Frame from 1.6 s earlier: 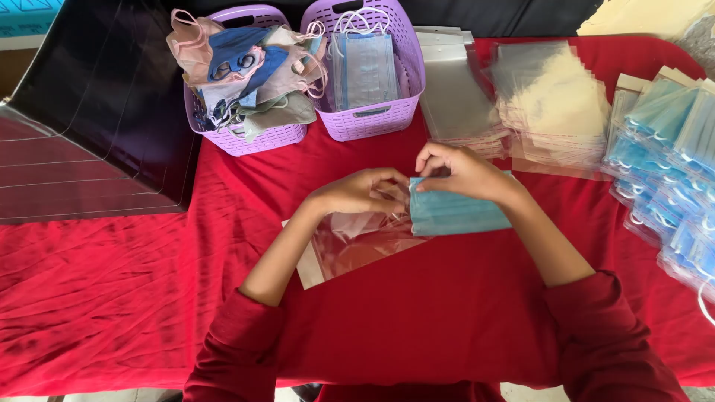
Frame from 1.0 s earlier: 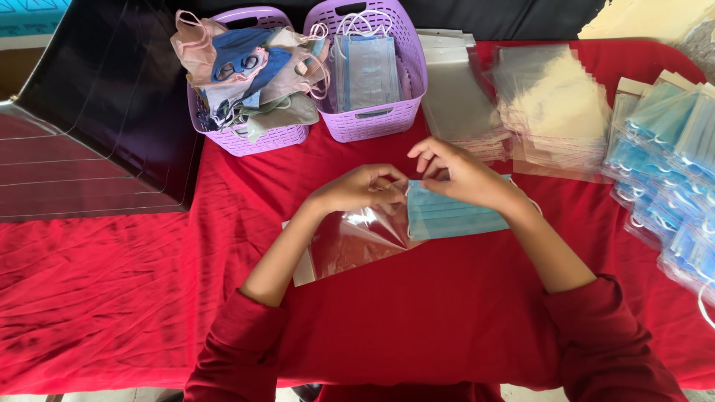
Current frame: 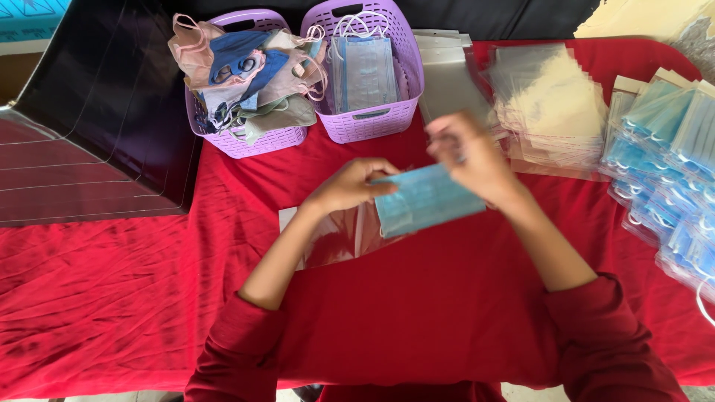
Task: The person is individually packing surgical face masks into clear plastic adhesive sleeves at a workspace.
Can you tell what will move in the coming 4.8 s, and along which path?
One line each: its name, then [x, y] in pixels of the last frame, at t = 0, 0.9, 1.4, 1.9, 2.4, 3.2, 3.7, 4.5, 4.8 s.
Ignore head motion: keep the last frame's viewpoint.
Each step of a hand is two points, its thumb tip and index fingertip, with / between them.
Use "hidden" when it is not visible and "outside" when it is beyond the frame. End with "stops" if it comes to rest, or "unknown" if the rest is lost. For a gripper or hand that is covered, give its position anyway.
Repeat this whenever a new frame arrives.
teal surgical mask: [430, 199] [420, 177] [401, 182] [387, 181] [373, 193] [388, 197] [425, 216] outside outside
clear plastic sleeve with white header: [350, 227] [355, 215] [351, 213] [344, 214] [359, 201] [379, 199] [415, 215] outside outside
left hand: [397, 189]/[402, 174] [399, 175]/[402, 149] [401, 172]/[405, 142] [398, 158]/[398, 124] [409, 156]/[414, 125] [396, 209]/[378, 173] [409, 220]/[408, 176] [404, 210]/[402, 175] [402, 208]/[399, 174]
right hand: [438, 147]/[433, 125] [454, 148]/[456, 138] [430, 159]/[440, 139] [433, 154]/[433, 147] [419, 166]/[413, 166] [388, 203]/[379, 169] [420, 194]/[411, 179] outside [515, 167]/[517, 143]

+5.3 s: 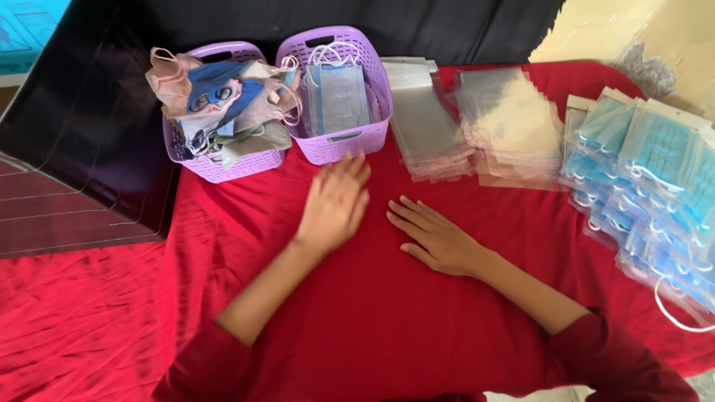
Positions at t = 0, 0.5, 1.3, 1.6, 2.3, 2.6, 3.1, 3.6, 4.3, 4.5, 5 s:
teal surgical mask: [337, 99] [341, 94] [445, 49] [419, 266] [410, 271] [410, 271] [410, 271] [410, 271] [410, 271] [410, 271] [415, 278]
clear plastic sleeve with white header: [425, 117] [425, 117] [425, 117] [426, 116] [424, 114] [409, 178] [361, 218] [318, 254] [303, 283] [295, 275] [316, 283]
left hand: [367, 191]/[371, 165] [337, 109]/[321, 93] [385, 107]/[388, 100] [391, 277]/[402, 269] [406, 226]/[406, 217] [405, 162]/[421, 177] [343, 204]/[351, 174] [265, 230]/[159, 205] [348, 260]/[340, 255] [325, 258]/[326, 255] [339, 279]/[342, 272]
right hand: [401, 247]/[386, 219] [402, 244]/[387, 216] [431, 175]/[429, 148] [432, 169]/[429, 159] [451, 149]/[440, 144] [432, 236]/[411, 234] [394, 247]/[379, 219] [366, 271]/[367, 270] [355, 240]/[354, 237] [370, 216]/[363, 226] [374, 264]/[376, 252]

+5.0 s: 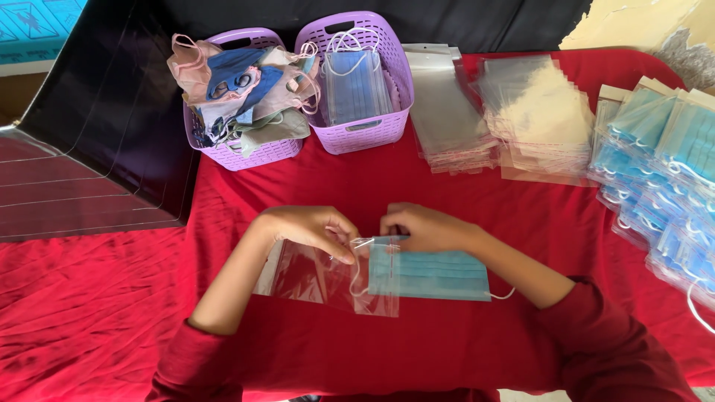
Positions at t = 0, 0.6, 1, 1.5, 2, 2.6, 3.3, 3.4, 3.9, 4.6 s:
teal surgical mask: [429, 269] [427, 257] [427, 252] [440, 244] [498, 214] [470, 220] [462, 220] [464, 217] [467, 225] [461, 232]
clear plastic sleeve with white header: [330, 271] [355, 259] [365, 246] [368, 244] [367, 240] [365, 246] [366, 248] [367, 246] [364, 246] [361, 245]
left hand: [353, 268]/[355, 261] [378, 239]/[380, 235] [384, 225]/[388, 219] [388, 219]/[390, 210] [388, 215]/[387, 215] [389, 224]/[391, 220] [398, 218]/[401, 218] [396, 215]/[400, 215] stops
right hand: [388, 254]/[390, 242] [393, 234]/[395, 223] [391, 223]/[398, 210] [404, 214]/[404, 201] [467, 186]/[464, 181] [439, 195]/[432, 186] [425, 193]/[422, 184] [431, 189]/[430, 182] [432, 204]/[427, 192] [422, 215]/[421, 197]

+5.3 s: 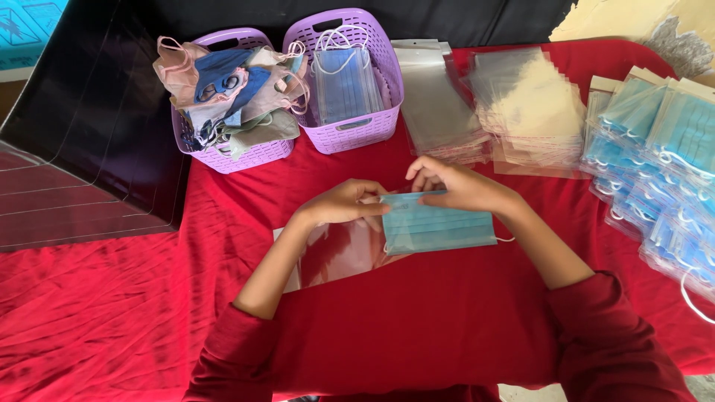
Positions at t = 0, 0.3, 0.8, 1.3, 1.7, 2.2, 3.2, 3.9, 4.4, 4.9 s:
teal surgical mask: [438, 222] [419, 219] [410, 172] [393, 186] [377, 197] [365, 208] [383, 196] [382, 193] [471, 171] outside
clear plastic sleeve with white header: [344, 247] [349, 236] [351, 218] [348, 222] [339, 221] [343, 220] [375, 201] [375, 195] [464, 168] outside
left hand: [388, 210]/[391, 205] [392, 203]/[394, 193] [376, 176]/[376, 162] [381, 187]/[382, 170] [375, 192]/[378, 171] [390, 190]/[389, 161] [365, 175]/[368, 171] [404, 206]/[387, 170] [418, 228]/[427, 183] [409, 211]/[420, 184]
right hand: [420, 203]/[412, 179] [410, 179]/[411, 155] [447, 152]/[455, 121] [431, 161]/[430, 153] [416, 174]/[421, 162] [403, 182]/[404, 172] [423, 174]/[427, 168] [396, 201]/[389, 168] [486, 156]/[485, 145] outside

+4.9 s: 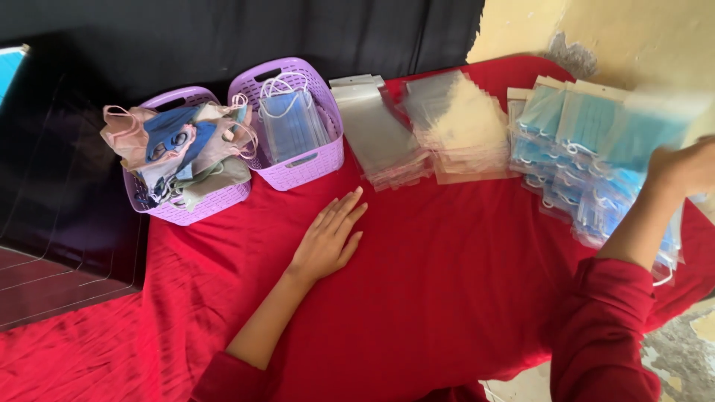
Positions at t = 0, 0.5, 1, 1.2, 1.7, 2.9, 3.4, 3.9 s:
teal surgical mask: [646, 138] [622, 148] stops
clear plastic sleeve with white header: [649, 132] [621, 144] stops
pale blue surgical mask: [290, 124] [290, 124] [290, 124] [290, 124] [289, 111] [393, 274] stops
clear plastic sleeve with white header: [377, 130] [377, 130] [377, 130] [377, 130] [377, 130] [375, 130] [379, 150] [307, 222]
left hand: [361, 231]/[365, 204] [356, 227]/[361, 201] [289, 128]/[282, 119] [286, 134]/[277, 130] [270, 136]/[266, 126] [372, 204]/[370, 197] [353, 150]/[360, 166] [288, 232]/[271, 214]
right hand: [671, 154]/[691, 145] [451, 120]/[453, 80] [346, 236]/[331, 211] [346, 235]/[330, 210] [348, 235]/[334, 211] [385, 185]/[395, 178] [384, 207]/[379, 201] [369, 260]/[371, 262]

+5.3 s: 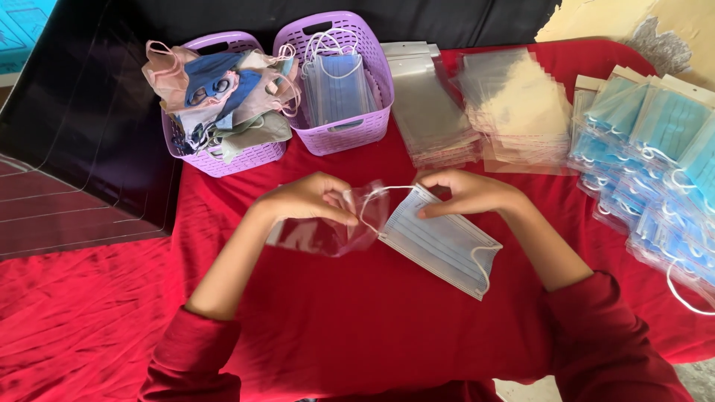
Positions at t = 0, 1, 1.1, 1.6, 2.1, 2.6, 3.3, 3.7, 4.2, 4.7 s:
pale blue surgical mask: [439, 241] [452, 207] [458, 209] [441, 232] [444, 237] [444, 239] [423, 213] [403, 191] [400, 175] [404, 183]
clear plastic sleeve with white header: [326, 223] [322, 233] [325, 232] [325, 233] [331, 232] [334, 228] [343, 221] [344, 219] stops
left hand: [357, 227]/[358, 215] [351, 229]/[351, 221] [354, 229]/[354, 221] [368, 231]/[370, 220] [386, 233]/[385, 220] [397, 218]/[389, 216] [394, 207]/[392, 202] [383, 184]/[380, 189] [373, 175]/[374, 181] [373, 184]/[372, 192]
right hand: [421, 217]/[410, 204] [435, 181]/[438, 165] [438, 187]/[437, 169] [405, 213]/[407, 185] [405, 222]/[414, 195] [401, 230]/[406, 198] [428, 197]/[424, 166] [465, 127]/[452, 119] [454, 129]/[449, 116] [454, 142]/[466, 118]

